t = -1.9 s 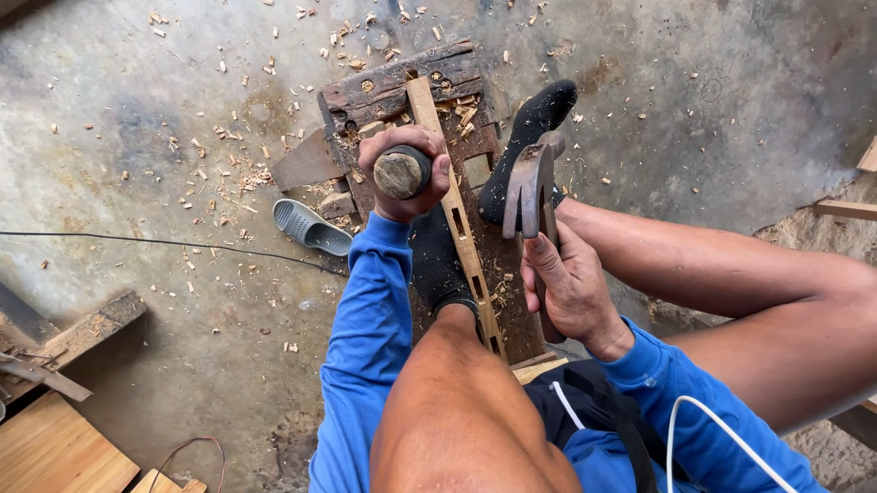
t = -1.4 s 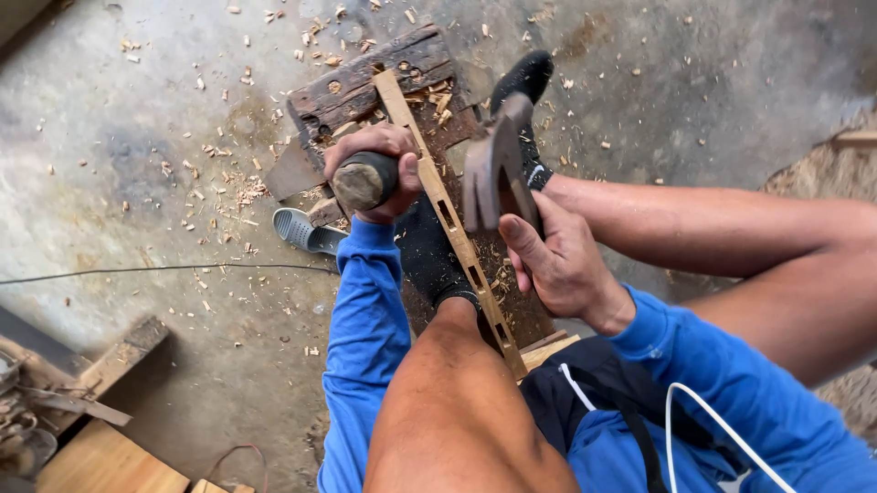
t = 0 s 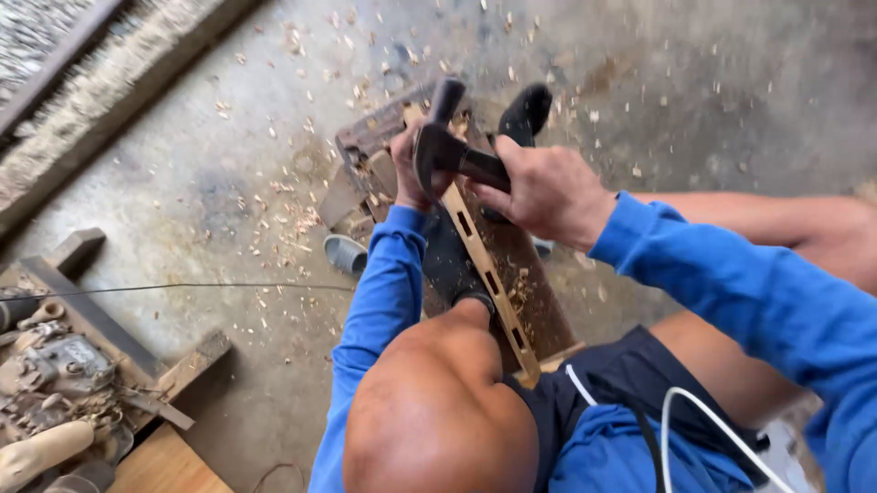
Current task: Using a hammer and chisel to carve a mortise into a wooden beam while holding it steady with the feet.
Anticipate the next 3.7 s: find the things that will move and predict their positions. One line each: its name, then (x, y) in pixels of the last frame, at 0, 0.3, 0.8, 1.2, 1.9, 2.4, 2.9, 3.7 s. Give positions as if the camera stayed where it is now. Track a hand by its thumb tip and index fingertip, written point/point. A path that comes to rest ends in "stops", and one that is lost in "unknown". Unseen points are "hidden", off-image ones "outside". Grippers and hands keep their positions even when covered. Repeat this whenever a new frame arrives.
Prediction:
claw hammer: (459, 153) (500, 154) (521, 188) (536, 186) (514, 182) (480, 169) (442, 165) (589, 226)
wide chisel with black-wrapped handle: hidden (408, 156) (435, 127) (414, 213) (397, 171) (400, 158) (430, 160) (464, 162)
left hand: (458, 142)/(444, 130) (438, 144)/(427, 137) (463, 122)/(449, 115) (434, 198)/(431, 193) (426, 152)/(416, 152) (426, 141)/(417, 138) (456, 141)/(450, 127) (479, 198)/(501, 181)
right hand: (482, 201)/(509, 169) (499, 197)/(530, 187) (515, 198)/(519, 170) (528, 222)/(527, 208) (510, 216)/(511, 209) (463, 202)/(477, 181) (464, 199)/(496, 172) (583, 236)/(575, 247)

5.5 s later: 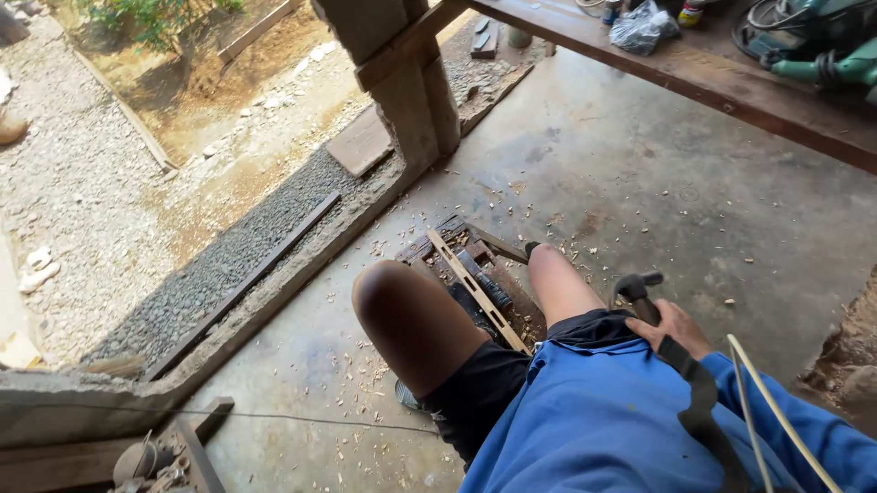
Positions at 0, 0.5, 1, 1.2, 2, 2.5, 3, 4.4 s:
claw hammer: (644, 304) (678, 308) (600, 286) (593, 275) (678, 288) (675, 220) hidden (507, 267)
right hand: (630, 320)/(651, 313) (651, 309)/(669, 309) (599, 307)/(607, 288) (592, 293)/(605, 273) (663, 307)/(679, 299) (658, 209)/(655, 213) (636, 207)/(640, 218) (487, 260)/(495, 268)

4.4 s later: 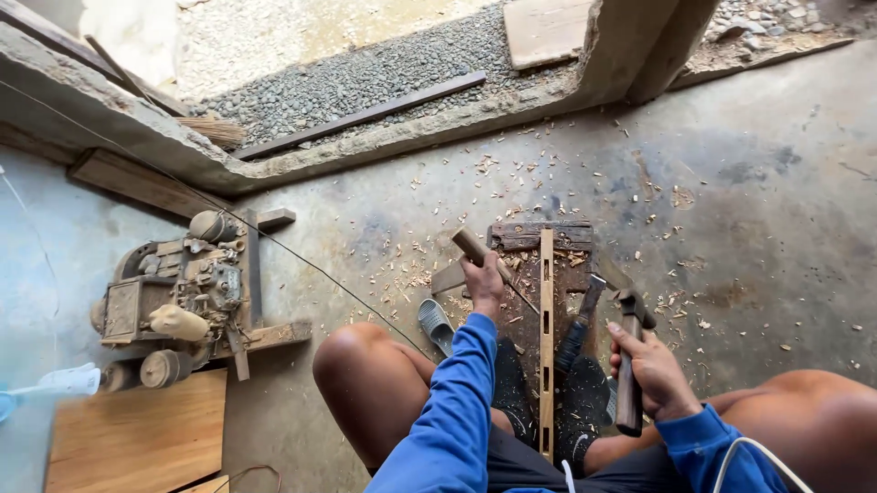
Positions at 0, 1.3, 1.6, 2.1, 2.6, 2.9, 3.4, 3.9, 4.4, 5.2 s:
claw hammer: (630, 349) (621, 362) (627, 366) (629, 370) (631, 310) (555, 264) (634, 336) (633, 330) (621, 348) (619, 339)
narrow chisel with plain wooden handle: (488, 266) (528, 255) (533, 246) (530, 255) (539, 259) (541, 237) (545, 205) (539, 212) (522, 275) (524, 286)
left hand: (494, 252)/(477, 252) (564, 273)/(550, 254) (568, 260)/(552, 238) (555, 265)/(544, 242) (554, 276)/(557, 252) (548, 271)/(554, 250) (558, 214)/(541, 190) (551, 219)/(539, 196) (541, 288)/(537, 263) (544, 299)/(541, 274)
right hand: (615, 325)/(617, 337) (607, 336)/(610, 346) (611, 341)/(616, 352) (610, 344)/(614, 356) (608, 319)/(621, 315) (564, 287)/(575, 283) (619, 324)/(620, 337) (624, 314)/(617, 326) (610, 333)/(606, 342) (601, 342)/(607, 346)

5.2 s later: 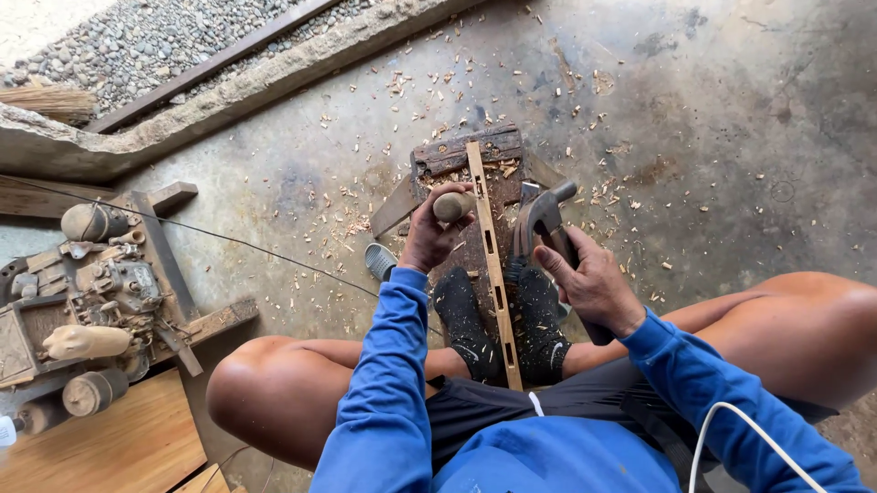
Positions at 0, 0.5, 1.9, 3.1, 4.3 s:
claw hammer: (556, 244) (562, 338) (516, 296) (515, 274) (533, 234)
narrow chisel with plain wooden handle: (452, 210) (496, 232) (452, 170) (481, 209) (484, 171)
left hand: (476, 218)/(466, 191) (495, 245)/(509, 219) (466, 182)/(463, 163) (488, 208)/(492, 195) (506, 160)/(497, 156)
right hand: (538, 252)/(546, 253) (551, 324)/(542, 281) (529, 313)/(540, 289) (531, 296)/(543, 273) (515, 221)/(531, 206)

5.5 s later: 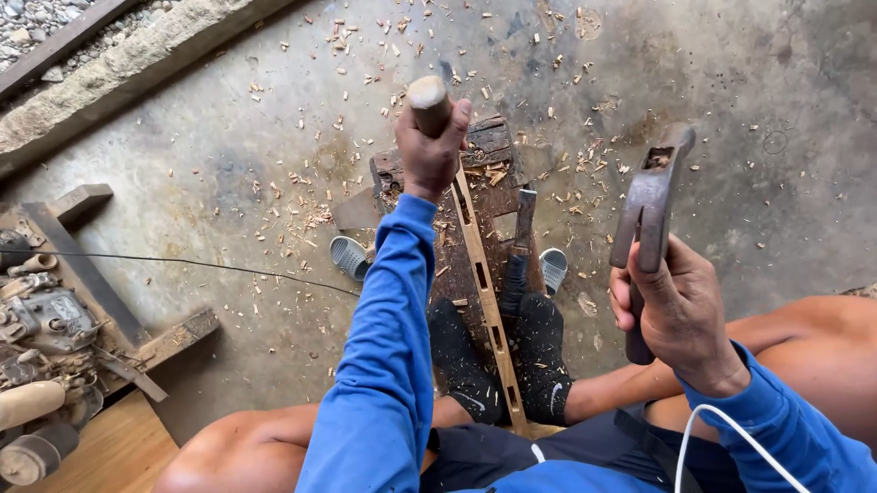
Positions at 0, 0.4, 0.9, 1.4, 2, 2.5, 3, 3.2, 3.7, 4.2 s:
claw hammer: (648, 233) (579, 107) (490, 95) (626, 175) (572, 201) (526, 328) (488, 375) (490, 339) (492, 405) (535, 334)
narrow chisel with plain wooden handle: (434, 120) (447, 103) (456, 112) (432, 146) (448, 177) (464, 289) (470, 305) (475, 297) (475, 301) (442, 188)
left hand: (465, 102)/(454, 105) (475, 95)/(458, 91) (485, 119)/(474, 119) (474, 161)/(458, 148) (466, 185)/(467, 172) (482, 280)/(469, 268) (495, 295)/(486, 291) (495, 296)/(489, 294) (490, 291)/(487, 288) (469, 187)/(441, 160)
right hand: (644, 252)/(624, 269) (562, 135)/(560, 126) (479, 101)/(506, 122) (608, 189)/(612, 212) (562, 232)/(568, 234) (528, 364)/(538, 336) (510, 375)/(519, 355) (519, 359)/(522, 345) (520, 370)/(522, 361) (522, 359)/(544, 345)

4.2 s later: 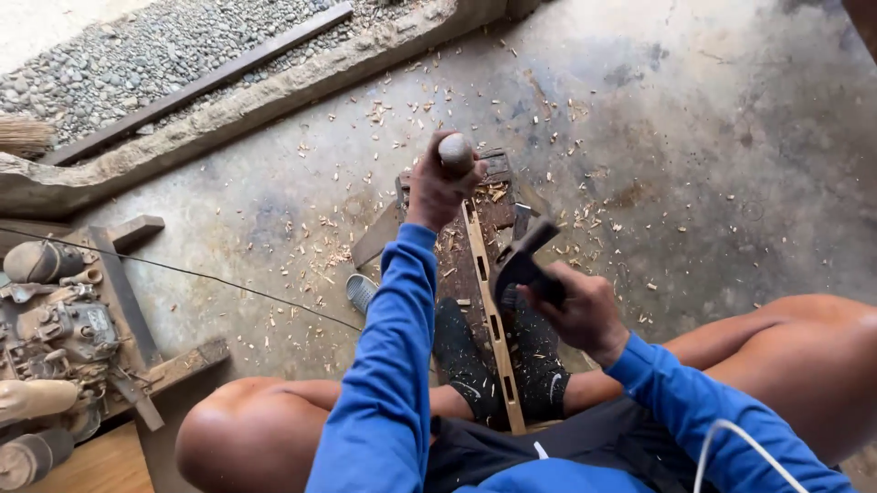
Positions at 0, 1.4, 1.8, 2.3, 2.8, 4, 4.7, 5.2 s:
claw hammer: (532, 271) (565, 247) (556, 220) (622, 214) (627, 207) (500, 111) (515, 104) (524, 79)
narrow chisel with plain wooden handle: (456, 160) (461, 179) (470, 219) (453, 125) (454, 116) (470, 158) (483, 182) (463, 126)
left hand: (478, 159)/(457, 139) (488, 187)/(468, 159) (489, 216)/(479, 195) (473, 120)/(469, 123) (484, 112)/(467, 106) (495, 131)/(492, 122) (505, 191)/(503, 176) (485, 120)/(480, 124)
right hand: (521, 292)/(539, 283) (541, 250)/(559, 236) (546, 247)/(565, 239) (605, 232)/(600, 243) (614, 218)/(607, 235) (508, 107)/(517, 106) (509, 126)/(536, 135) (495, 55)/(505, 79)

